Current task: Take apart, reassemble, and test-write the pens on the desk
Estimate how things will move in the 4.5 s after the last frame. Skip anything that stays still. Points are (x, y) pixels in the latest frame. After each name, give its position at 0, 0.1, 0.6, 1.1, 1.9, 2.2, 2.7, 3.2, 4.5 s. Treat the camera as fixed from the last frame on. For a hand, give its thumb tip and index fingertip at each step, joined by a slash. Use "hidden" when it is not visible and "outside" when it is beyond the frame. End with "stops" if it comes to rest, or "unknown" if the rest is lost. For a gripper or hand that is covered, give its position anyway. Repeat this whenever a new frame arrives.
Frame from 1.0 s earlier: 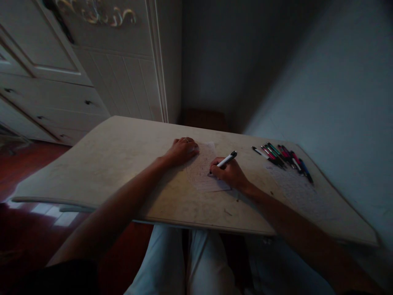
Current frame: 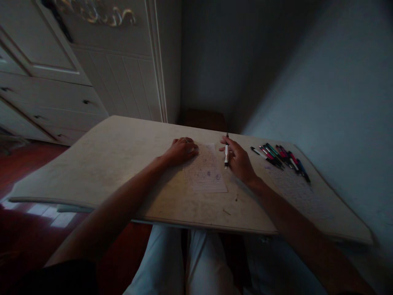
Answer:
white pen with black grip: (227, 152) (226, 144) (216, 154) (215, 155) (218, 155) (221, 151) (236, 138) (249, 155) (256, 154)
left hand: (197, 151)/(197, 148) (197, 152)/(198, 149) (197, 152)/(197, 148) (197, 152)/(197, 148) (196, 151)/(196, 147) (195, 149)/(194, 141) (192, 144)/(191, 139) (189, 142)/(189, 139) (173, 146)/(177, 149)
right hand: (223, 150)/(220, 139) (225, 149)/(222, 135) (214, 159)/(213, 152) (214, 161)/(212, 159) (217, 157)/(212, 147) (221, 153)/(219, 138) (236, 140)/(234, 144) (257, 160)/(261, 162) (313, 171)/(308, 170)

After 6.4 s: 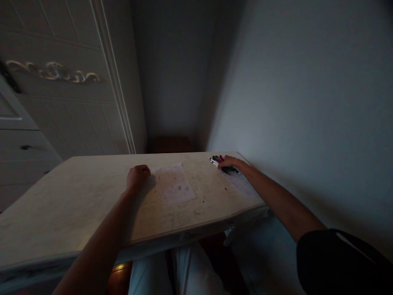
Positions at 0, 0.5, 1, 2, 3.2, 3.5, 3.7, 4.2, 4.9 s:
bunch of colored pens: (223, 164) (222, 164) (218, 162) (90, 191) (49, 204) (39, 208) (34, 210) (63, 200) (62, 195)
left hand: (146, 174)/(150, 175) (147, 173)/(150, 175) (147, 173)/(151, 175) (62, 190)/(68, 189) (62, 199)/(62, 190) (32, 205)/(39, 198) (36, 205)/(46, 201) (83, 210)/(73, 189) (69, 201)/(69, 189)
right hand: (217, 169)/(223, 162) (219, 168)/(221, 165) (219, 168)/(219, 164) (95, 188)/(88, 190) (76, 213)/(78, 196) (77, 215)/(78, 210) (72, 216)/(72, 211) (90, 190)/(95, 188) (128, 188)/(122, 184)

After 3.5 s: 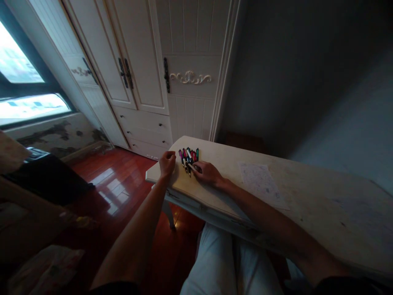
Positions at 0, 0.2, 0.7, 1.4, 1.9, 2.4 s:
white pen with black grip: hidden hidden hidden (200, 168) (200, 162) (215, 133)
bunch of colored pens: (189, 159) (190, 159) (193, 159) (196, 156) (203, 158) (203, 158)
left hand: (175, 156)/(176, 153) (176, 157)/(178, 156) (192, 170)/(187, 154) (189, 161)/(187, 153) (190, 165)/(189, 165) (212, 141)/(212, 147)
right hand: (192, 171)/(191, 168) (192, 171)/(191, 168) (198, 158)/(198, 158) (223, 167)/(218, 163) (266, 173)/(260, 167) (266, 181)/(260, 174)

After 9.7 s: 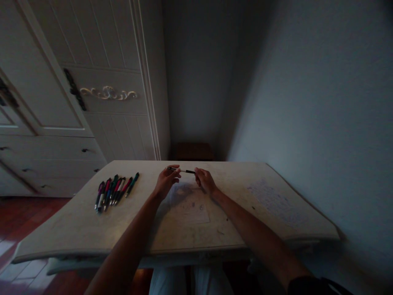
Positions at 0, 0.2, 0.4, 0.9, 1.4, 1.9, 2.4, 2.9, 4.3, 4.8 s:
left hand: (181, 170)/(179, 167) (181, 170)/(178, 171) (180, 168)/(176, 176) (175, 166)/(176, 180) (178, 170)/(178, 173) (180, 178)/(179, 173) (182, 177)/(180, 178) (183, 177)/(181, 171) (178, 170)/(179, 177) (183, 174)/(181, 174)

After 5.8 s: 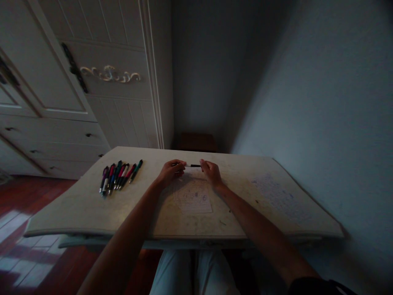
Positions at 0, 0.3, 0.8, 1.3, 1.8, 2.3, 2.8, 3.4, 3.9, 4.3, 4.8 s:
left hand: (187, 163)/(185, 165) (187, 163)/(184, 166) (190, 168)/(187, 163) (183, 162)/(181, 167) (181, 160)/(181, 168) (180, 160)/(179, 169) (180, 160)/(178, 168) (179, 160)/(178, 168) (179, 162)/(179, 163) (180, 163)/(181, 162) (184, 165)/(185, 163)
right hand: (201, 159)/(203, 171) (201, 160)/(203, 172) (203, 157)/(205, 169) (205, 156)/(206, 168) (202, 156)/(204, 164) (199, 163)/(202, 158) (199, 164)/(202, 163) (203, 159)/(204, 163) (210, 168)/(206, 169) (210, 169)/(204, 166) (199, 165)/(196, 163)

